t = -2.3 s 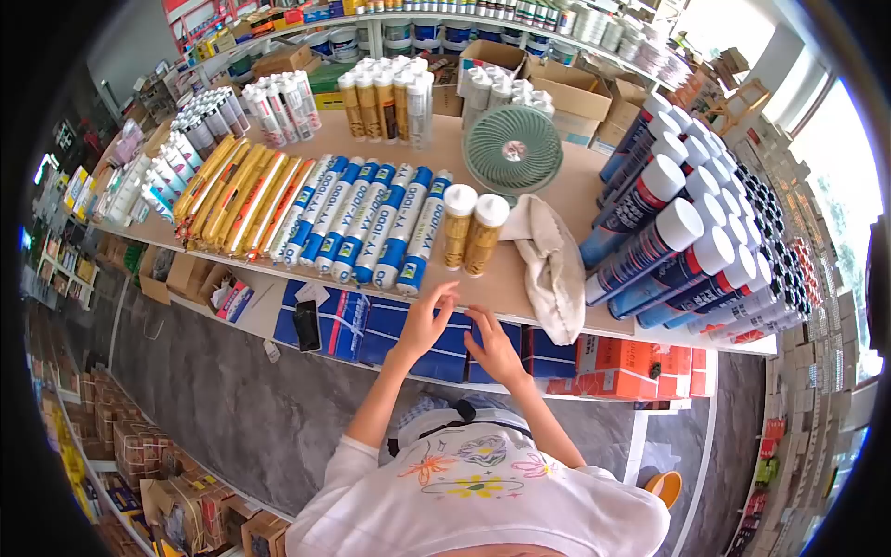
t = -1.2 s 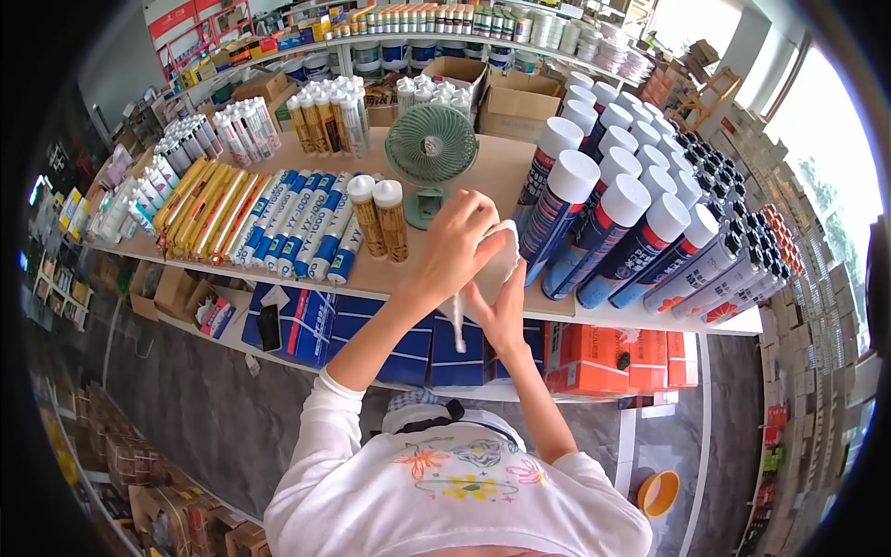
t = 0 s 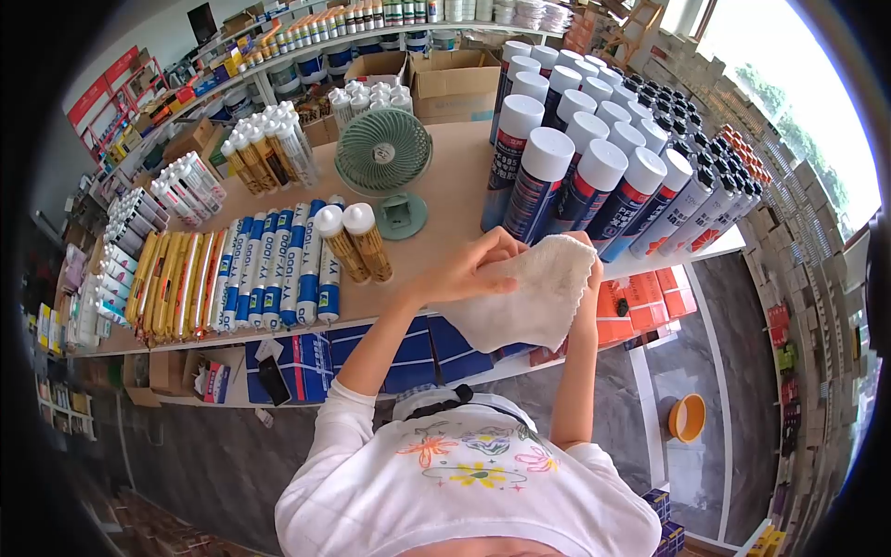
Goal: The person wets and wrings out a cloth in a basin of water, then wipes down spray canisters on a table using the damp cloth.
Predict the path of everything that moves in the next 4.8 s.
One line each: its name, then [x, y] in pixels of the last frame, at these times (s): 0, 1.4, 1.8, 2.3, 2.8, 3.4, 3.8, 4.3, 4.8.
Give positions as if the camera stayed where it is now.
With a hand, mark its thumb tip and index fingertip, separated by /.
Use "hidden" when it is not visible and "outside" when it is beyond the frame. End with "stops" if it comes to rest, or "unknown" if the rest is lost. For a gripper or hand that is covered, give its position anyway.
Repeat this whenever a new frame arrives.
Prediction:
white cloth: [529, 295] [487, 297] [488, 287] [481, 303] [481, 319] [478, 309] [472, 311] [480, 306] [479, 319]
left hand: [517, 287]/[523, 260] [462, 280]/[456, 271] [456, 238]/[453, 221] [486, 265]/[484, 259] [473, 271]/[475, 258] [468, 269]/[467, 260] [476, 274]/[475, 273] [474, 267]/[474, 254] [467, 264]/[470, 255]
right hand: [553, 256]/[552, 248] [549, 272]/[538, 258] [532, 263]/[526, 254] [505, 260]/[499, 252] [485, 282]/[485, 270] [484, 272]/[485, 261] [486, 273]/[482, 277] [490, 264]/[487, 258] [485, 269]/[484, 260]

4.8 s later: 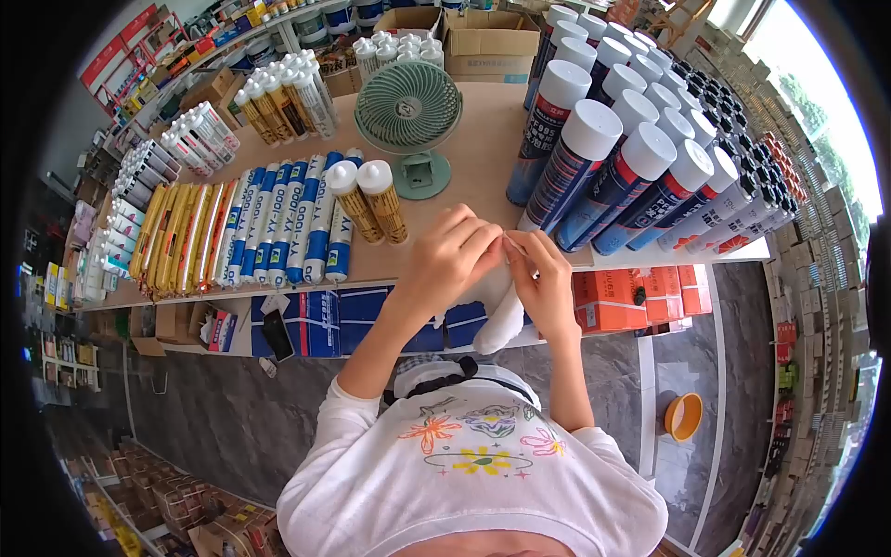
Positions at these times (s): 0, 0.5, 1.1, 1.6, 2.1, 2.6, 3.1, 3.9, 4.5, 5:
white cloth: [497, 304] [506, 293] [512, 295] [489, 287] [470, 285] [501, 271] [484, 312] [466, 242] [482, 249] [492, 262]
left hand: [490, 241]/[495, 233] [451, 225]/[451, 218] [491, 242]/[493, 228] [506, 231]/[502, 219] [437, 219]/[436, 213] [432, 257]/[426, 258] [459, 277]/[480, 269] [412, 214]/[433, 193] [413, 206]/[412, 197] [390, 208]/[410, 213]
right hand: [510, 249]/[510, 239] [554, 244]/[557, 237] [545, 250]/[547, 243] [501, 270]/[515, 251] [540, 276]/[540, 277] [606, 262]/[608, 264] [552, 266]/[559, 256] [525, 249]/[502, 247] [583, 246]/[578, 249] [611, 233]/[600, 233]

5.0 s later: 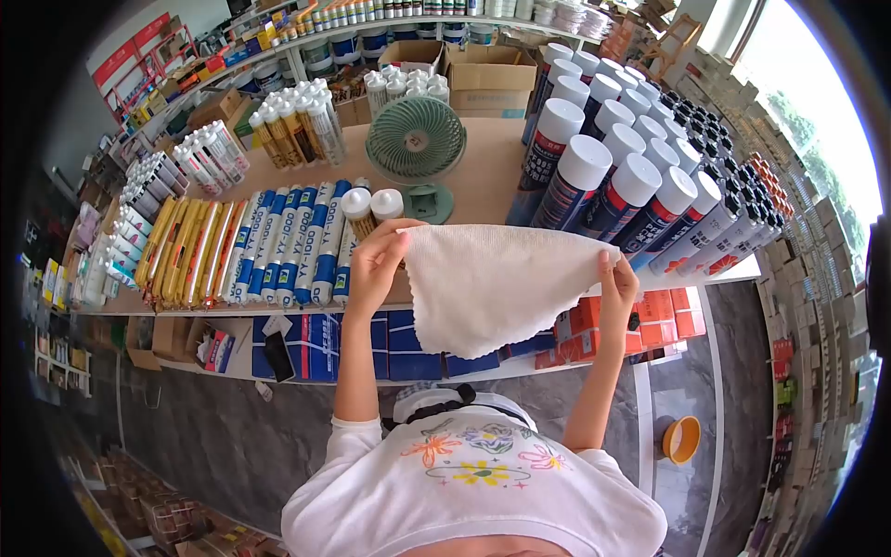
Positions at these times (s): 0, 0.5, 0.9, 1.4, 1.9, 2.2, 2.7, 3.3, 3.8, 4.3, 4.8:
white cloth: [496, 283] [480, 293] [480, 276] [500, 277] [498, 264] [508, 309] [511, 302] [489, 301] [505, 313] [468, 276] [460, 337]
left hand: [405, 231]/[422, 237] [408, 255]/[402, 228] [410, 257]/[406, 241] [452, 283]/[446, 254] [501, 308]/[506, 272] [493, 316]/[511, 308] [483, 301]/[470, 283] [492, 297]/[488, 268] [473, 353]/[483, 325] [468, 306]/[466, 280] [461, 326]/[469, 297]
right hand: [603, 255]/[593, 256] [582, 251]/[578, 257] [571, 252]/[566, 256] [556, 263]/[554, 262] [496, 286]/[511, 271] [525, 276]/[523, 275] [535, 274]/[531, 274] [494, 301]/[506, 273] [536, 260]/[541, 255] [465, 326]/[481, 277] [484, 335]/[479, 305]

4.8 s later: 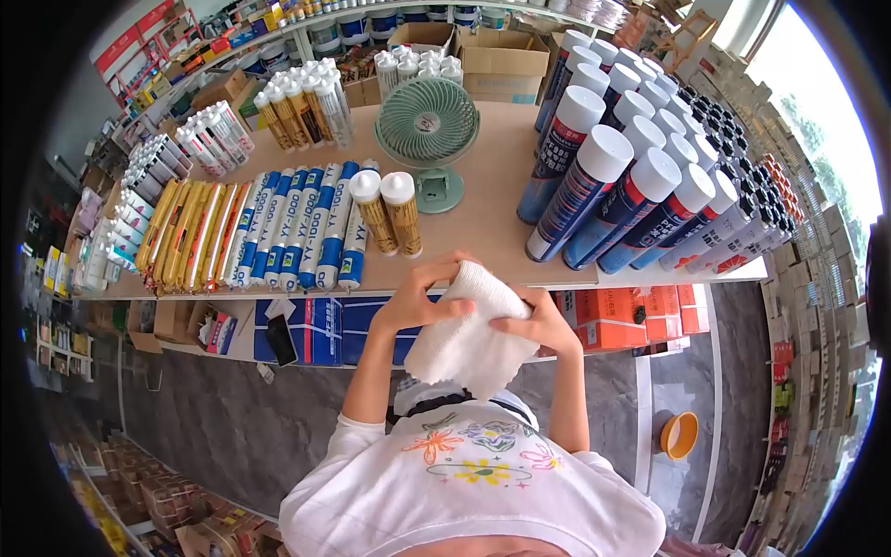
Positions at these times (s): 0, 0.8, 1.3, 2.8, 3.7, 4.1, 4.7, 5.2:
white cloth: [471, 329] [549, 316] [614, 369] [767, 401] [785, 430] [783, 430] [738, 434] [694, 435]
left hand: [472, 317]/[482, 288] [527, 305]/[535, 274] [605, 348]/[616, 310] [769, 387]/[772, 375] [786, 421]/[787, 416] [787, 420]/[787, 417] [741, 424]/[743, 421] [699, 427]/[702, 428]
right hand: [495, 327]/[491, 295] [583, 327]/[594, 311] [631, 380]/[633, 370] [771, 411]/[767, 412] [789, 437]/[785, 441] [783, 437]/[778, 442] [736, 440]/[732, 443] [691, 442]/[688, 444]

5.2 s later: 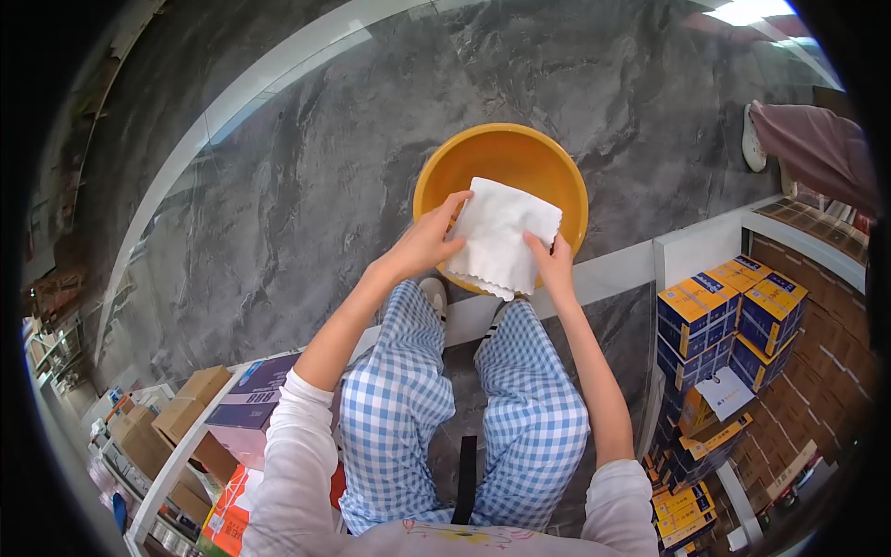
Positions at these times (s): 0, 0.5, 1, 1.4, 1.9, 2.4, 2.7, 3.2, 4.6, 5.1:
white cloth: [501, 235] [504, 204] [510, 195] [507, 194] stops
left hand: [463, 240]/[470, 195] [471, 208]/[497, 186] [487, 206]/[507, 179] [482, 208]/[503, 180] [479, 208]/[496, 178] stops
right hand: [528, 235]/[534, 225] [522, 225]/[536, 211] [496, 213]/[510, 182] stops

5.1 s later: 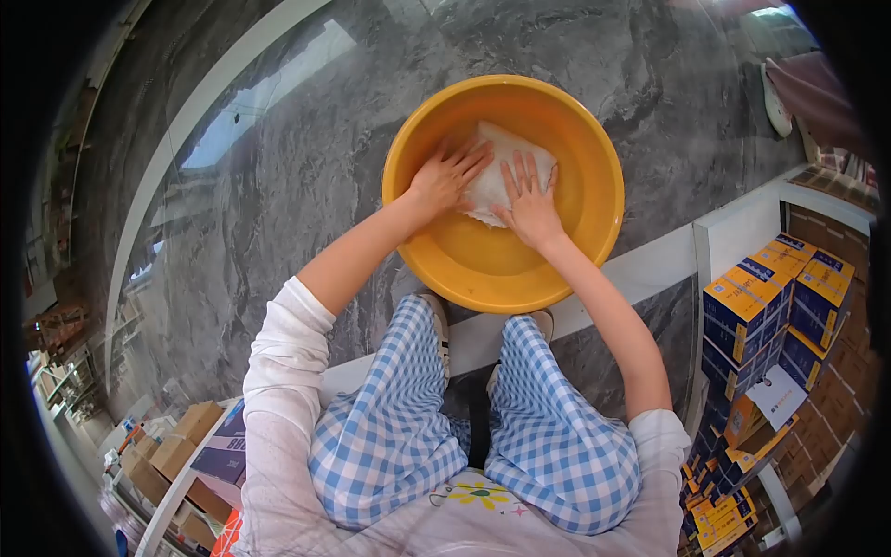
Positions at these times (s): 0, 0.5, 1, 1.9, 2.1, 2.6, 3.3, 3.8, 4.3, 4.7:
white cloth: [501, 173] [503, 173] [502, 173] [502, 174] [500, 176] [503, 185] [524, 163] [518, 171] [518, 173] [523, 177]
left hand: [472, 205]/[492, 155] [472, 207]/[488, 154] [473, 207]/[487, 154] [473, 205]/[491, 152] [474, 187]/[478, 151] [482, 185]/[463, 168] [513, 157]/[516, 147] [488, 158]/[493, 126] [476, 133]/[485, 140] [505, 169]/[497, 149]
right hand: [492, 207]/[505, 163] [491, 210]/[503, 163] [491, 207]/[502, 161] [493, 207]/[504, 162] [505, 207]/[510, 171] [522, 204]/[528, 177] [563, 158]/[515, 155] [544, 182]/[538, 167] [556, 188]/[550, 182] [558, 194]/[549, 176]

